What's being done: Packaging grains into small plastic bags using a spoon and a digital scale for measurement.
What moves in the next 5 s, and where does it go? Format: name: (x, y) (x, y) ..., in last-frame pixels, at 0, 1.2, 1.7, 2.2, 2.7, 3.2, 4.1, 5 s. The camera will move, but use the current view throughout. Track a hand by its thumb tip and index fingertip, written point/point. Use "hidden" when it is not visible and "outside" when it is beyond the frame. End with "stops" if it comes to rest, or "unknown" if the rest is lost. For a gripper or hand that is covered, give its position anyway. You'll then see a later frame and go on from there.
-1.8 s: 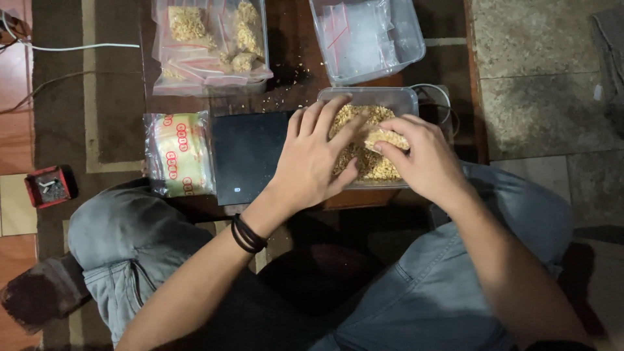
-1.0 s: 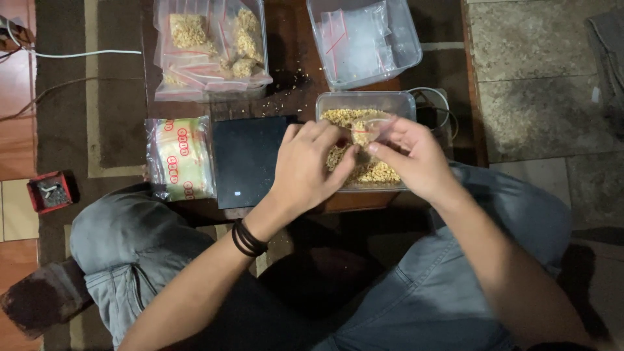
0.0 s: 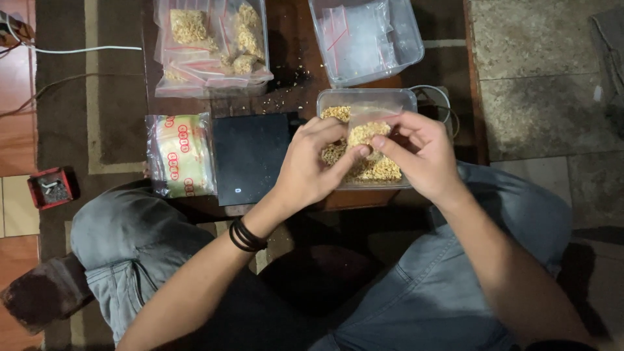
small clear zip bag of grains: (370, 130) (361, 138) outside outside (263, 6) (246, 6) stops
small clear zip bag with red seal: hidden hidden hidden hidden hidden hidden (380, 147) (351, 170)
left hand: (366, 150)/(351, 149) (348, 133)/(344, 135) outside outside/(193, 3) (256, 17)/(252, 16) (339, 20)/(333, 28) (360, 139)/(342, 125) (336, 156)/(331, 157)
right hand: (371, 141)/(371, 125) (398, 120)/(395, 119) (400, 133)/(394, 127) (400, 137)/(395, 133) (393, 145)/(387, 138) (389, 143)/(380, 140) (377, 123)/(366, 124) (356, 141)/(349, 131)

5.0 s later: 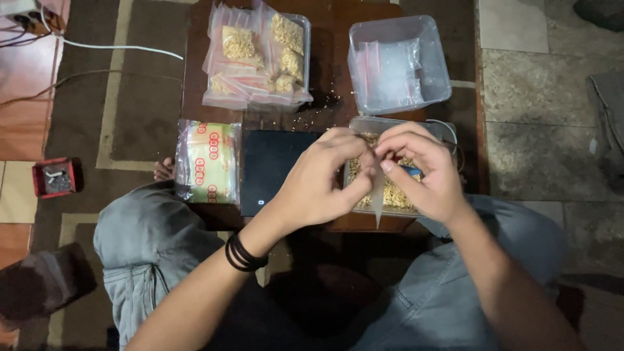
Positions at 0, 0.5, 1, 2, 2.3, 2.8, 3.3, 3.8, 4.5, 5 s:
small clear zip bag with red seal: (376, 190) (374, 178) (382, 153) (380, 142) (383, 139) (379, 146) (390, 140) (374, 173) (359, 153) (351, 146)
small blue plastic spoon: (413, 172) (413, 172) (413, 172) (413, 172) (413, 172) (413, 172) (413, 172) (413, 172) (413, 172) (401, 152)
left hand: (369, 176)/(364, 177) (373, 161)/(373, 136) (368, 158)/(364, 156) (355, 145)/(347, 147) (352, 143)/(349, 147) (369, 155)/(349, 129) (356, 145)/(340, 138) (388, 190)/(384, 162) (378, 168)/(369, 144) (369, 160)/(357, 136)
right hand: (380, 164)/(374, 154) (386, 155)/(389, 160) (389, 143)/(392, 143) (407, 144)/(412, 144) (407, 145)/(413, 146) (407, 150)/(413, 145) (412, 149)/(422, 144) (392, 183)/(392, 184) (420, 170)/(422, 159) (410, 154)/(415, 156)

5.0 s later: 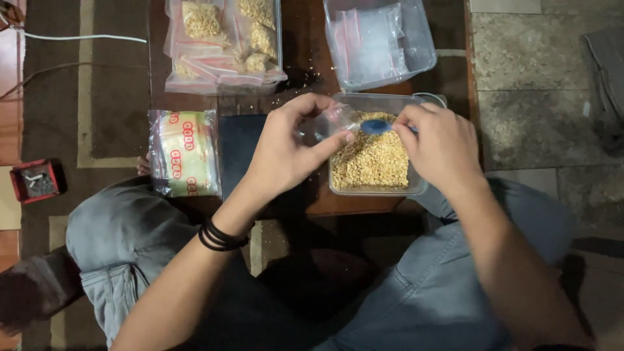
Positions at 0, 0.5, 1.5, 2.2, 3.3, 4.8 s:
small clear zip bag with red seal: (331, 124) (330, 126) (347, 146) (360, 145) (350, 132) (357, 131)
small blue plastic spoon: (387, 127) (376, 143) (408, 135) (402, 131) (380, 154) (397, 143)
left hand: (351, 138)/(337, 112) (350, 141)/(337, 113) (352, 164)/(347, 132) (373, 162)/(366, 130) (365, 147)/(349, 116) (370, 146)/(356, 120)
right hand: (399, 128)/(404, 131) (395, 141)/(392, 140) (415, 132)/(411, 133) (415, 117)/(408, 111) (389, 148)/(382, 148) (417, 138)/(408, 134)

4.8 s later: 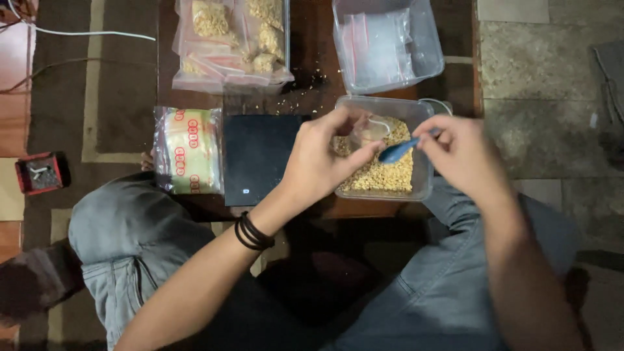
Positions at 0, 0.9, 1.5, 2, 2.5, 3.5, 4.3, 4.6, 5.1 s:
small clear zip bag with red seal: (367, 134) (361, 130) (372, 152) (367, 148) (360, 130) (364, 133) (366, 134) (363, 135) (365, 151)
small blue plastic spoon: (407, 146) (392, 156) (432, 131) (429, 119) (389, 136) (426, 126) (401, 166) (385, 164) (426, 142)
left hand: (379, 150)/(366, 123) (377, 144)/(360, 118) (385, 170)/(380, 134) (383, 162)/(370, 131) (372, 145)/(359, 118) (374, 147)/(360, 121) (377, 149)/(361, 127) (374, 149)/(361, 125) (379, 164)/(371, 134)
right hand: (425, 142)/(416, 139) (398, 154)/(394, 151) (451, 127)/(435, 126) (461, 114)/(460, 109) (401, 137)/(385, 133) (444, 136)/(434, 127) (413, 164)/(407, 164) (392, 162)/(385, 168) (444, 137)/(431, 133)

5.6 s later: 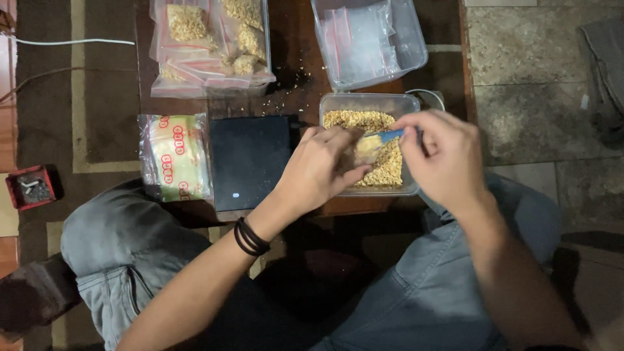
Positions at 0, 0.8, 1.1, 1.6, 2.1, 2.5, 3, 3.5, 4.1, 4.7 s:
small clear zip bag with red seal: (359, 150) (341, 132) (343, 132) (353, 150) (355, 150) (346, 134) (348, 126) (368, 126) (364, 130) (372, 133)
small blue plastic spoon: (393, 135) (369, 152) (382, 146) (412, 127) (380, 135) (387, 134) (371, 147) stops
left hand: (366, 171)/(362, 135) (352, 145)/(339, 123) (355, 148)/(339, 128) (361, 168)/(355, 134) (361, 166)/(357, 134) (358, 150)/(345, 121) (362, 139)/(341, 120) (358, 148)/(353, 132) (362, 148)/(345, 150) (354, 140)/(348, 89)
right hand: (409, 130)/(393, 129) (379, 153)/(371, 157) (393, 145)/(386, 144) (434, 122)/(420, 116) (409, 128)/(390, 125) (409, 134)/(404, 130) (349, 167)/(360, 120) (369, 142)/(374, 119) (365, 145)/(369, 130) (381, 138)/(383, 120)

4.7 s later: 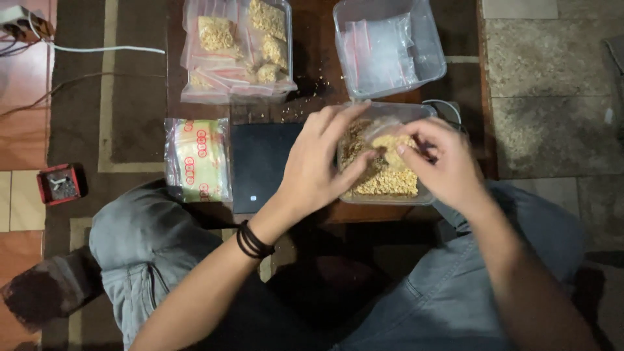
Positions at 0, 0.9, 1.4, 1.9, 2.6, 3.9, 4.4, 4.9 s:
small clear zip bag with red seal: (390, 144) (406, 150) (406, 151) (384, 137) (386, 138) (379, 158) (385, 158) (247, 22)
left hand: (373, 151)/(368, 101) (364, 165)/(383, 120) (363, 167)/(384, 120) (361, 149)/(357, 135) (378, 162)/(365, 150) (376, 152)/(373, 148) (378, 152)/(376, 156) (230, 9)/(231, 15)
right hand: (398, 149)/(401, 132) (397, 155)/(393, 142) (396, 158)/(394, 145) (405, 155)/(405, 134) (380, 160)/(388, 133) (378, 158)/(377, 145) (394, 146)/(392, 143) (424, 134)/(421, 128)

